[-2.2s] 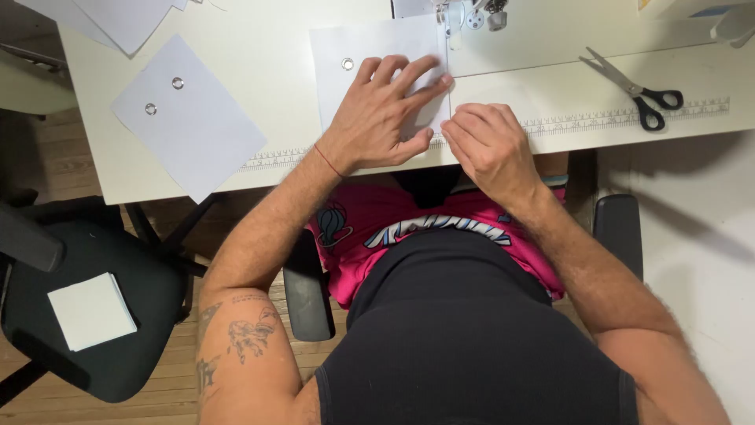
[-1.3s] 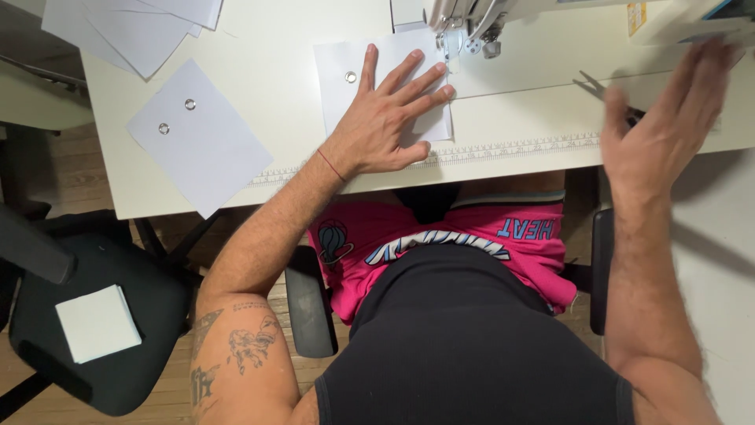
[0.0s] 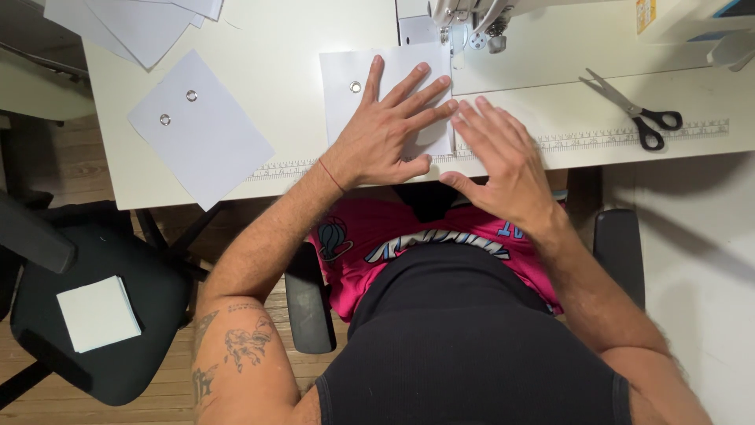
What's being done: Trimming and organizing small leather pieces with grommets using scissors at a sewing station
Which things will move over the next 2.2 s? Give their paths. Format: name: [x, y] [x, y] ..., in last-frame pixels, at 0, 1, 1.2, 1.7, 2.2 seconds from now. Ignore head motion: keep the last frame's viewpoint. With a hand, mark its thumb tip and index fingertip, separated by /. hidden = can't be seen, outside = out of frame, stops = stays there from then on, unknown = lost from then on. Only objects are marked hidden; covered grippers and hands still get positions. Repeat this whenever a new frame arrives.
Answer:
white leather piece with two grommets: [387, 103] [384, 73] [383, 66] [380, 51] [376, 42]
left hand: [436, 160]/[457, 101] [426, 126]/[455, 71] [425, 121]/[455, 67] [416, 96]/[432, 48] [420, 58]/[426, 26]
right hand: [443, 181]/[455, 116] [426, 161]/[447, 109] [424, 157]/[446, 104] [422, 139]/[445, 87] [420, 125]/[442, 72]

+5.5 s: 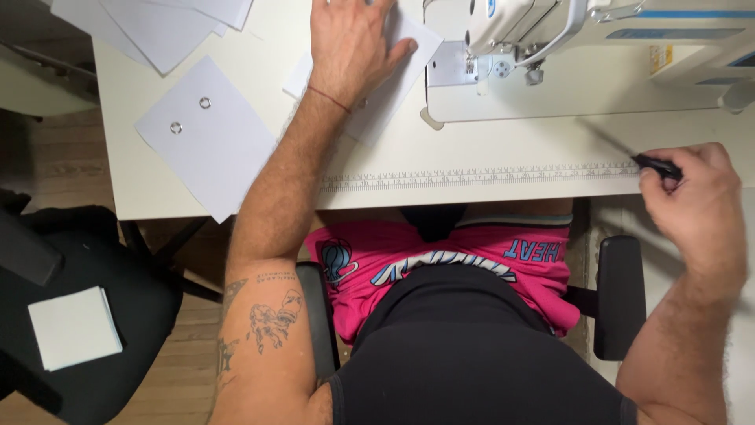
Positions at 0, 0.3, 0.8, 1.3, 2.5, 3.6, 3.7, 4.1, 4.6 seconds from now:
white leather piece with two grommets: [370, 80] [374, 106] [369, 136] [377, 146] [384, 137] [395, 129] [396, 124] [396, 130] [395, 133]
black-handled scissors: [638, 158] [602, 150] [617, 147] [600, 148] [573, 160] [455, 102] [463, 108] [457, 101] [453, 99]
left hand: [416, 41]/outside [410, 55]/[361, 6] [402, 98]/[374, 65] [389, 89]/[383, 88] [394, 78]/[392, 76] [404, 67]/[410, 69] [402, 60]/[407, 62] [401, 70]/[408, 70] [404, 74]/[410, 76]
right hand: [651, 171]/[650, 153] [616, 170]/[616, 144] [625, 173]/[637, 153] [606, 177]/[612, 147] [590, 185]/[597, 169] [460, 127]/[451, 158] [472, 133]/[460, 163] [463, 124]/[462, 152] [456, 124]/[448, 154]

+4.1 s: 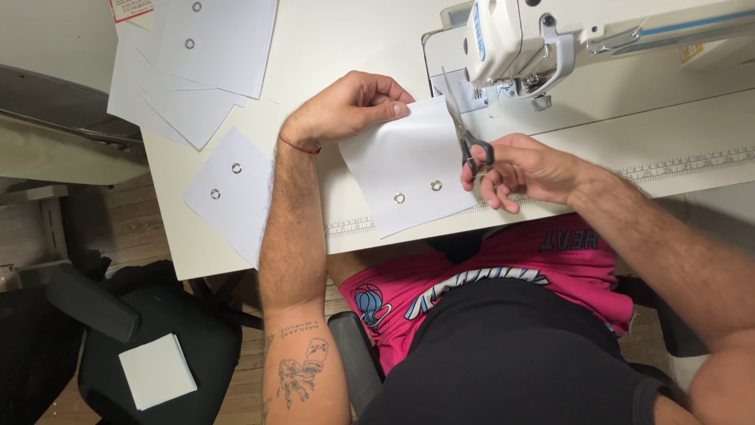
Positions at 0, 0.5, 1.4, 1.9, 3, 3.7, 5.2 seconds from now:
white leather piece with two grommets: [409, 166] [409, 170] [389, 168] [382, 216] [436, 267] [419, 250] [426, 300]
black-handled scissors: [465, 132] [458, 131] [627, 160] [558, 222] [543, 236] [508, 236] [473, 275]
left hand: [405, 112]/[413, 108] [409, 115]/[416, 113] [283, 101]/[275, 88] [485, 249]/[415, 215] [382, 293]/[353, 260] [392, 266]/[367, 241] [385, 294]/[351, 273]
right hand: [475, 154]/[479, 179] [467, 156]/[464, 183] [649, 187]/[653, 171] [555, 233]/[546, 223] [531, 239]/[507, 222] [488, 223]/[466, 202] [485, 280]/[482, 287]

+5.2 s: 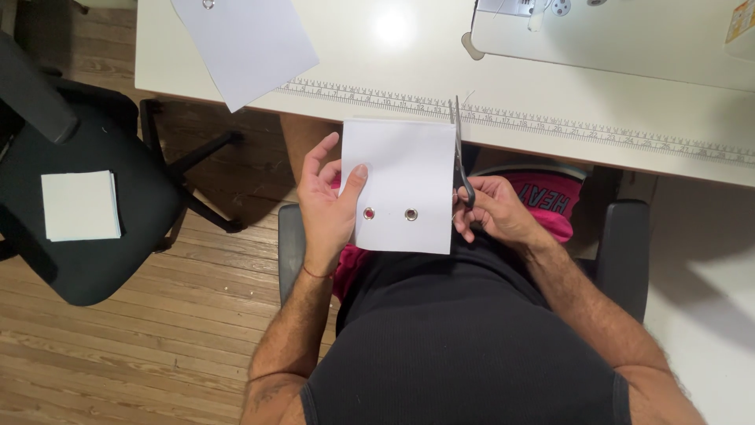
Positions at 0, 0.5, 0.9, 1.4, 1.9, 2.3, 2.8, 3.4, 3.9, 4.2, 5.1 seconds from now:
white leather piece with two grommets: [399, 185] [399, 195] [368, 178] [285, 83] outside outside stops
black-handled scissors: [459, 159] [457, 160] [492, 153] [627, 117] [731, 90] [735, 98] [740, 108] [746, 122] stops
white leather piece with two grommets: [248, 41] [248, 41] [248, 41] [248, 41] [248, 41] [251, 56] [251, 47] [426, 105] [433, 95] [431, 113] [431, 112]
left hand: [360, 168]/[331, 137] [360, 178]/[333, 151] [332, 167]/[300, 143] [235, 87]/[201, 68] outside [325, 133]/[286, 74] [328, 73]/[306, 49] [407, 131]/[345, 63] [441, 157]/[439, 144] [403, 87]/[385, 46] [397, 69]/[403, 52]
right hand: [459, 192]/[453, 202] [453, 188]/[452, 201] [483, 184]/[474, 196] unknown

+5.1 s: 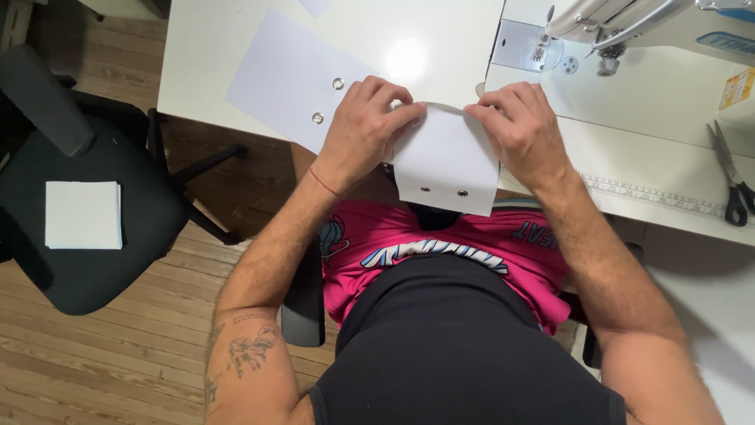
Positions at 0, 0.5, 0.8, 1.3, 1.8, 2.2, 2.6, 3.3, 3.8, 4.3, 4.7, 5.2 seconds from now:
white leather piece with two grommets: [445, 157] [438, 145] [430, 138] [437, 136] [449, 138] [458, 137] [474, 145] [489, 127] [496, 118] [497, 110] [510, 106] [557, 100]
left hand: [414, 114]/[422, 100] [405, 108]/[420, 110] [409, 114]/[417, 113] [417, 144]/[421, 116] [431, 176]/[421, 112] [472, 168]/[454, 102] [476, 165]/[454, 108] [508, 134]/[488, 100] [501, 112]/[486, 97] [502, 114]/[487, 91] [511, 130]/[497, 101] [539, 142]/[533, 107]
right hand: [473, 113]/[473, 106] [480, 113]/[471, 111] [471, 116]/[468, 119] [482, 120]/[474, 123] [505, 143]/[487, 128] [506, 154]/[492, 136] [504, 161]/[494, 138] [499, 194]/[503, 162] [497, 194]/[508, 165] [489, 201]/[500, 157] [482, 231]/[499, 171] [493, 231]/[514, 178]

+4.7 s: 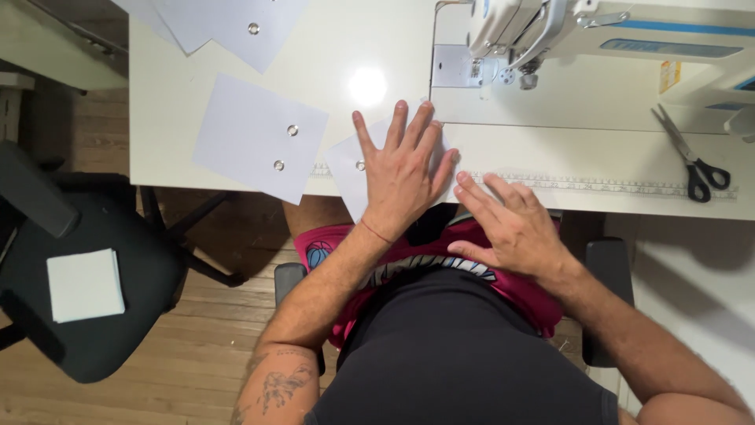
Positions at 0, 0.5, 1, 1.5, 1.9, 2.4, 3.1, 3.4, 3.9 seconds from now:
white leather piece with two grommets: [394, 163] [417, 151] [417, 127] [415, 126] [415, 123] [413, 126] [413, 126] [414, 122] [417, 114]
left hand: [455, 150]/[438, 124] [484, 156]/[473, 124] [481, 133]/[473, 96] [478, 133]/[476, 93] [477, 127]/[478, 90] [475, 132]/[477, 92] [471, 136]/[475, 97] [470, 134]/[478, 91] [475, 128]/[476, 86]
right hand: [448, 249]/[453, 189] [458, 247]/[469, 194] [448, 222]/[469, 171] [447, 222]/[469, 172] [448, 219]/[463, 168] [447, 223]/[464, 173] [447, 224]/[464, 175] [447, 221]/[464, 172] [446, 208]/[468, 163]

